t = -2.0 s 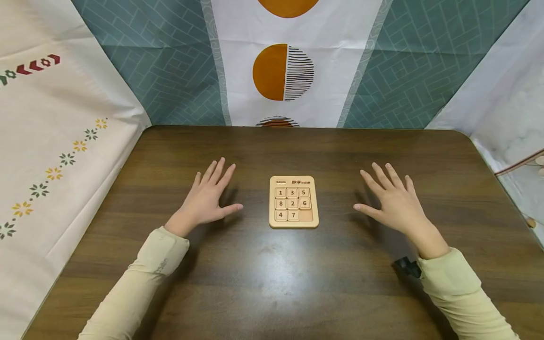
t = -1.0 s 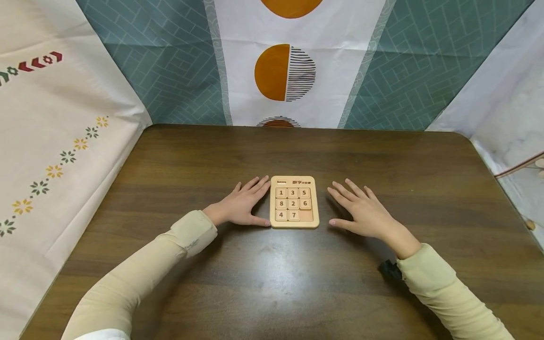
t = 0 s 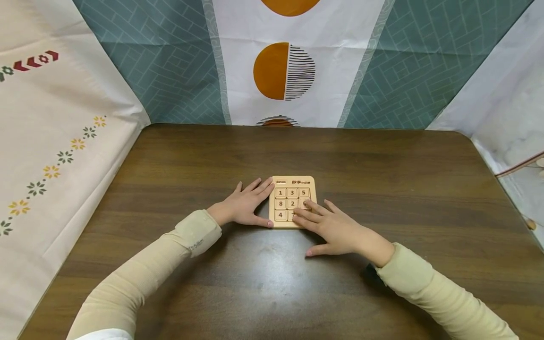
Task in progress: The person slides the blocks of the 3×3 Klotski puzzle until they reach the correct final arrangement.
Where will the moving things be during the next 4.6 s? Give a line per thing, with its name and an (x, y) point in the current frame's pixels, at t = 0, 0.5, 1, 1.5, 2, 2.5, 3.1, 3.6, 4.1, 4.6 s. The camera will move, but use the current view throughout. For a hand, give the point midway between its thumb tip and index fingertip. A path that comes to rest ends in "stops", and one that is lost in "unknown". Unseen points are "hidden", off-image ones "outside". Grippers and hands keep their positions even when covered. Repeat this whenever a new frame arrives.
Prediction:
wooden number 7 tile: (292, 215) (299, 215) (305, 215) hidden hidden hidden hidden hidden hidden hidden

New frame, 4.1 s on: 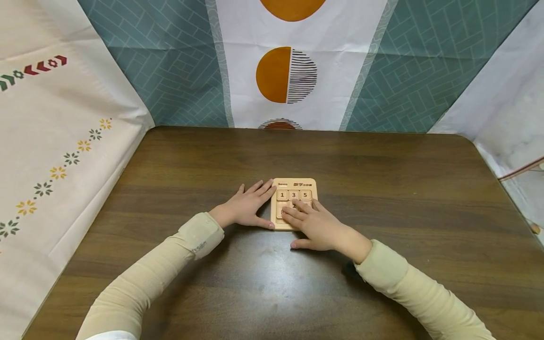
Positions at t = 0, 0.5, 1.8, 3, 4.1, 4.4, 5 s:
wooden number 8 tile: hidden hidden (283, 217) (283, 217) (283, 217) (287, 218) (295, 218)

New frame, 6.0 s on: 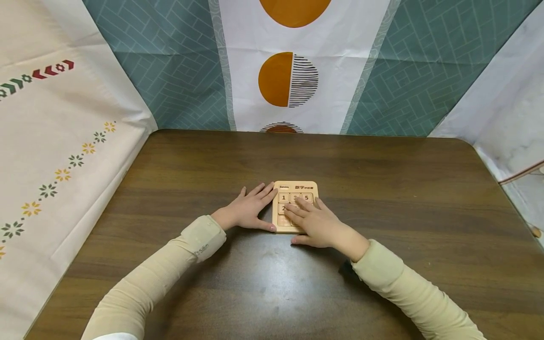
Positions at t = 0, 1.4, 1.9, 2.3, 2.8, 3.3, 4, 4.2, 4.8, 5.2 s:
wooden number 4 tile: hidden (295, 209) (289, 208) (284, 208) stops
right hand: (284, 227) (296, 227) unknown

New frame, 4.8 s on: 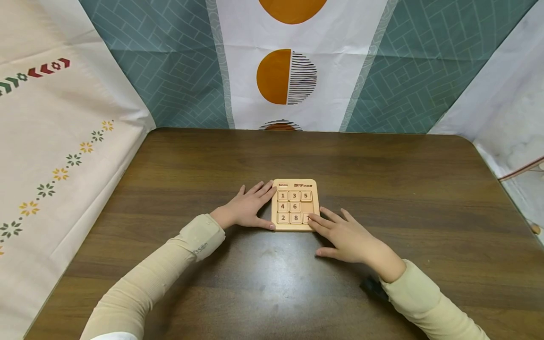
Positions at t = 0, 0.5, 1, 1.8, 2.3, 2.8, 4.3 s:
wooden number 7 tile: hidden (307, 218) (306, 207) stops
wooden number 2 tile: (283, 218) (283, 218) (283, 218) (283, 218) (283, 218) (283, 218) (295, 218)

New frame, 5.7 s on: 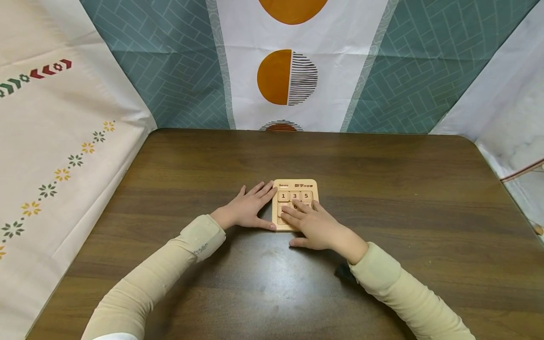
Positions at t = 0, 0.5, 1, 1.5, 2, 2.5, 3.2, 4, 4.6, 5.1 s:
wooden number 2 tile: hidden hidden hidden (296, 218) hidden hidden (296, 219) (295, 212) (295, 207) (295, 207)
wooden number 6 tile: (295, 207) (295, 207) (295, 207) (295, 207) (291, 208) (288, 207) (283, 207) stops
right hand: (282, 230) (283, 238) (294, 233) (305, 225) (292, 224) unknown

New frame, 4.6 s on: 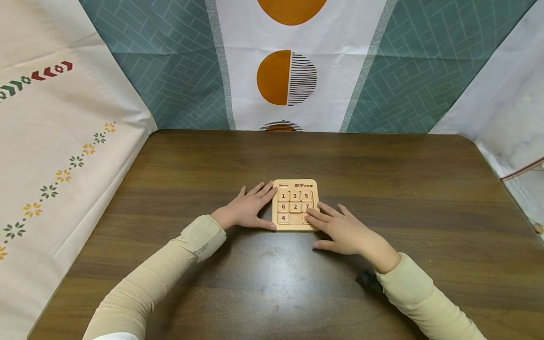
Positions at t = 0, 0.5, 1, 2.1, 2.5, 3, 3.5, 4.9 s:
wooden number 7 tile: (307, 206) (307, 206) (307, 206) (307, 206) (307, 207) (307, 211) hidden (309, 218)

